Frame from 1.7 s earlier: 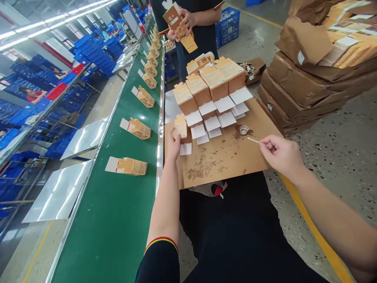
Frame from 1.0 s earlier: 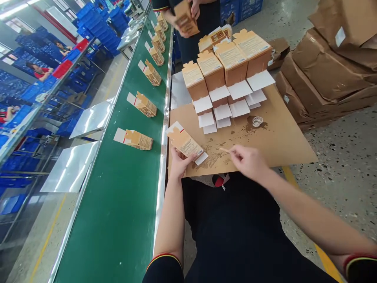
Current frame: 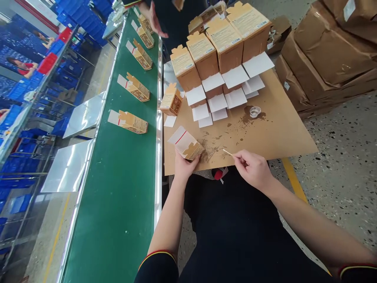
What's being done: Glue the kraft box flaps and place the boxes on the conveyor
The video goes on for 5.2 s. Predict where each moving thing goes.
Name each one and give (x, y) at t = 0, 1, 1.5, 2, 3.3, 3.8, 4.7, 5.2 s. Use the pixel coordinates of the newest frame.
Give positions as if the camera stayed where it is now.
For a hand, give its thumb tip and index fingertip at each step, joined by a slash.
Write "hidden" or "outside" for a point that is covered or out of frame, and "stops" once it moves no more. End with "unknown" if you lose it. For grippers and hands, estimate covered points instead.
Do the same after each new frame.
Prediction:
thin glue swab: (229, 153) (261, 137) (279, 131) (296, 132) (256, 110) (215, 147) (222, 148) (225, 147)
kraft box: (188, 146) (136, 151) (140, 129) (129, 145) (126, 99) stops
kraft box: (171, 101) (171, 101) (171, 101) (171, 101) hidden (176, 140) (184, 144) (120, 166)
left hand: (201, 158)/(187, 143) (169, 139)/(166, 133) (153, 126)/(135, 123) (141, 140)/(126, 143) unknown
right hand: (235, 156)/(236, 163) (263, 141)/(267, 148) (281, 137)/(285, 141) (294, 137)/(300, 142) (260, 110)/(259, 116) (222, 149)/(222, 154) (227, 151)/(229, 158) (229, 151)/(231, 157)

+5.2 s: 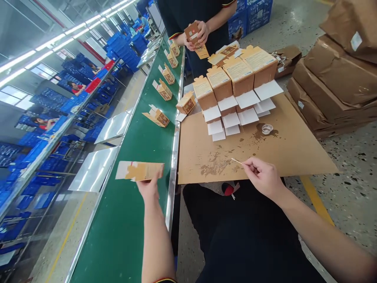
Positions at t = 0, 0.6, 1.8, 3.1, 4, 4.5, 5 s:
thin glue swab: (237, 161) (266, 159) (272, 129) (227, 166) (255, 169) (264, 166) (276, 178)
kraft box: (141, 171) (149, 128) stops
kraft box: (186, 103) (186, 103) (186, 103) (195, 158) (144, 171) (151, 114) (151, 114)
kraft box: hidden hidden (185, 120) (185, 120) (185, 120) (185, 120) (173, 124)
left hand: (162, 169)/(148, 167) (180, 150)/(167, 144) (170, 174)/(169, 168) (210, 168)/(194, 159) (162, 170)/(143, 171) (185, 121)/(174, 118) (183, 127)/(174, 122)
right hand: (241, 165)/(243, 171) (272, 163)/(273, 170) (277, 130)/(279, 133) (232, 170)/(233, 177) (259, 172)/(262, 180) (269, 170)/(272, 177) (280, 185)/(279, 187)

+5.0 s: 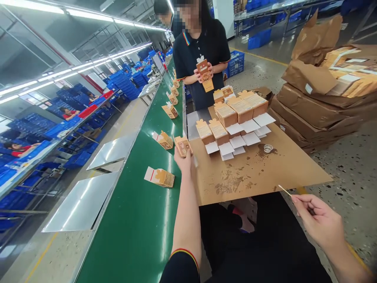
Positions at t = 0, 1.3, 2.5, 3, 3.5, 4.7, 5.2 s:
thin glue swab: (285, 191) (222, 192) (247, 188) (256, 184) (248, 187) (225, 197) (238, 189)
kraft box: (183, 146) hidden (184, 139) stops
kraft box: hidden (192, 141) (192, 141) (193, 148) (200, 165) (206, 172) (215, 178)
right hand: (291, 196)/(289, 200) (228, 194)/(228, 201) (255, 192)/(255, 199) (263, 188)/(263, 195) (255, 191)/(255, 197) (229, 199)/(231, 208) (245, 194)/(245, 202)

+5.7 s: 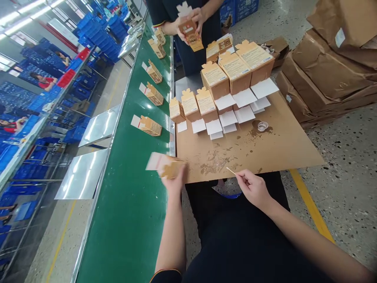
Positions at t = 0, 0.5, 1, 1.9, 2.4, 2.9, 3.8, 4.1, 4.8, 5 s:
thin glue swab: (231, 171) (250, 162) (262, 160) (212, 173) (224, 165) (231, 169) (269, 153) (274, 141) (265, 127) (233, 153)
kraft box: (167, 166) (143, 92) stops
kraft box: (176, 110) (176, 110) (179, 126) (186, 157) (194, 161) (180, 150) (143, 118) stops
kraft box: (190, 105) (190, 105) (190, 105) (190, 105) (190, 105) (190, 105) (190, 105) (190, 105) (184, 154) (189, 153)
left hand: (183, 165)/(170, 163) (159, 167)/(148, 163) (195, 153)/(195, 149) (195, 160)/(187, 149) (207, 168)/(190, 159) unknown
right hand: (236, 175)/(236, 182) (254, 166)/(253, 171) (268, 167)/(266, 171) (216, 176)/(217, 183) (229, 169)/(228, 175) (237, 174)/(238, 181) (273, 158)/(274, 164) (278, 147)/(278, 152) (263, 129)/(266, 136) (239, 156)/(239, 162)

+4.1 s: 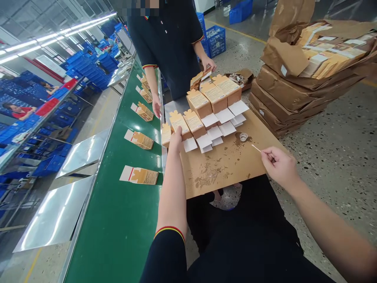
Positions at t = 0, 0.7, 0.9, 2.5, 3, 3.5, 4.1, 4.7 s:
thin glue swab: (256, 149) (247, 137) (224, 164) (229, 173) (228, 171) (231, 172) (209, 187) (210, 183)
kraft box: (180, 124) (179, 169) (183, 168) (131, 189) stops
kraft box: (167, 134) (167, 134) (167, 134) (167, 134) (168, 141) (174, 163) (172, 178) (179, 184)
left hand: (181, 124)/(180, 126) (185, 174)/(179, 166) (190, 171)/(184, 166) (143, 203)/(116, 213) (187, 160)/(183, 153) (173, 184)/(174, 181) (173, 185)/(169, 180) (193, 191)/(175, 187)
right hand: (260, 153)/(261, 157) (246, 139)/(249, 144) (230, 165)/(231, 171) (234, 177)/(235, 183) (232, 173)/(235, 179) (235, 175)/(237, 180) (215, 189)/(217, 196) (215, 185)/(217, 192)

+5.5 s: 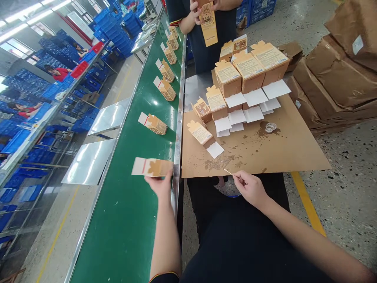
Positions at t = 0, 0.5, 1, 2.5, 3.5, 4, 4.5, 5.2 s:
thin glue swab: (229, 172) (221, 157) (230, 155) (232, 169) (282, 132) (273, 127) (250, 148) (218, 159)
kraft box: (154, 167) (146, 157) stops
kraft box: (201, 134) (201, 134) (203, 142) (185, 159) (149, 151) stops
kraft box: hidden hidden (195, 107) (195, 107) (189, 127) (194, 143) (188, 150) (196, 149)
left hand: (171, 167)/(154, 169) (167, 161)/(159, 160) (200, 139)/(195, 136) (197, 163)/(181, 158) (196, 152)/(198, 146) (182, 149)/(182, 150) (194, 153)/(191, 148) (206, 156)/(193, 148)
right hand: (234, 176)/(235, 183) (225, 160)/(224, 165) (235, 160)/(235, 166) (235, 173)/(238, 179) (286, 138)/(287, 140) (273, 128)/(279, 132) (255, 154)/(254, 157) (223, 162)/(222, 167)

